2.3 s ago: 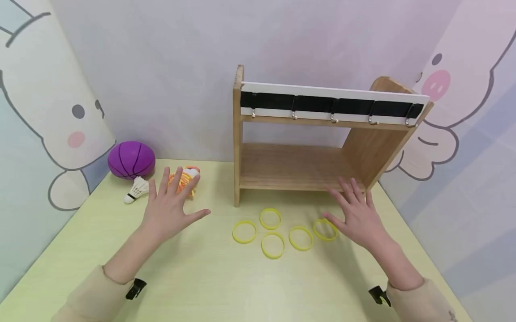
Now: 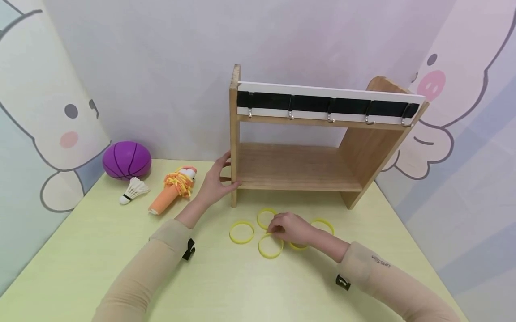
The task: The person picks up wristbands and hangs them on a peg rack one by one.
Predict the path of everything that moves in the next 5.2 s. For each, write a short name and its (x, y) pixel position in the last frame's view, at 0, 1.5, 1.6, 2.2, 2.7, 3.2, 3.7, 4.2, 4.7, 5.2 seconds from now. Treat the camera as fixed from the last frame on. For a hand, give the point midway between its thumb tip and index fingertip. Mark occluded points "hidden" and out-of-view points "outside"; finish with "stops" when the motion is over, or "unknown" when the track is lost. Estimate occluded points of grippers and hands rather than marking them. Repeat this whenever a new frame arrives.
yellow wristband: (271, 245) (270, 196) (268, 190) (250, 138) (253, 123) (254, 127) stops
right hand: (270, 238) (280, 189) (279, 181) (269, 134) (269, 126) (269, 130) (271, 158) (286, 196) (297, 225) (301, 233)

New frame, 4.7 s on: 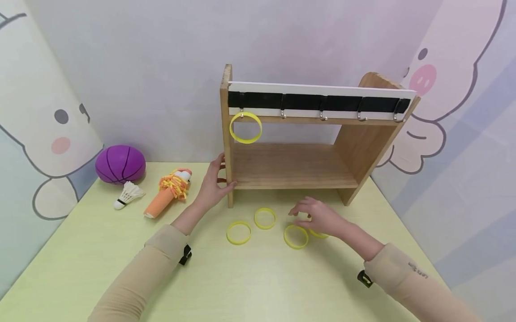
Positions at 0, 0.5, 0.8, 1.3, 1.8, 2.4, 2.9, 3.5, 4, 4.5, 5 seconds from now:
yellow wristband: (296, 236) (296, 236) (296, 237) (296, 236) (293, 231) (292, 217) (292, 189) (286, 143) (284, 123) (283, 128) (280, 129)
right hand: (293, 223) (298, 232) (296, 231) (295, 228) (295, 224) (296, 212) (303, 182) (307, 137) (303, 124) (301, 128) (304, 146)

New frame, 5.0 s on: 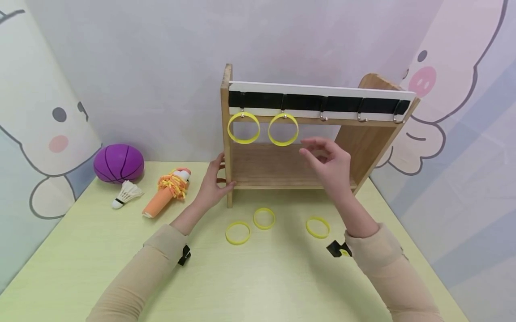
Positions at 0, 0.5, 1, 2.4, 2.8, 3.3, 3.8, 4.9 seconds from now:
yellow wristband: (318, 227) (318, 227) (318, 227) (318, 227) (318, 228) (316, 226) (315, 214) (319, 163)
right hand: (304, 146) (306, 176) (310, 200) (312, 223) (312, 223) (314, 219) (318, 207) (331, 151)

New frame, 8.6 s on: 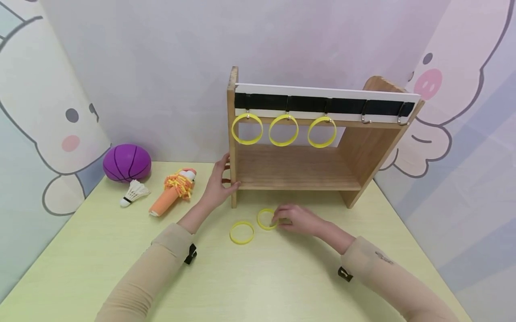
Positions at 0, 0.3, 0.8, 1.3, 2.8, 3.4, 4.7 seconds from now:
yellow wristband: (268, 219) (268, 219) (268, 219) (274, 218) (313, 193) (346, 158) (360, 135)
right hand: (276, 229) (275, 230) (275, 230) (281, 224) (318, 191) (359, 147) (377, 117)

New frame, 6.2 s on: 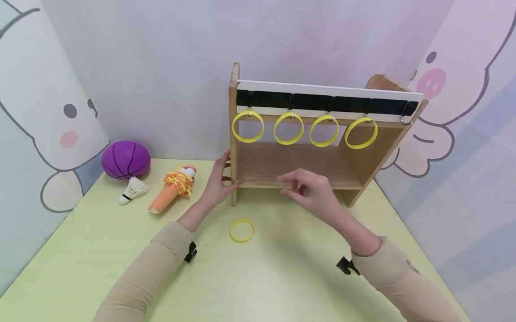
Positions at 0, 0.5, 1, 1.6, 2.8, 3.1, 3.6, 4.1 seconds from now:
yellow wristband: (242, 230) (242, 230) (242, 230) (242, 231) (267, 223) (276, 218) (292, 209) (318, 197)
right hand: (282, 188) (259, 215) (254, 229) (252, 235) (271, 221) (281, 216) (298, 205) (331, 191)

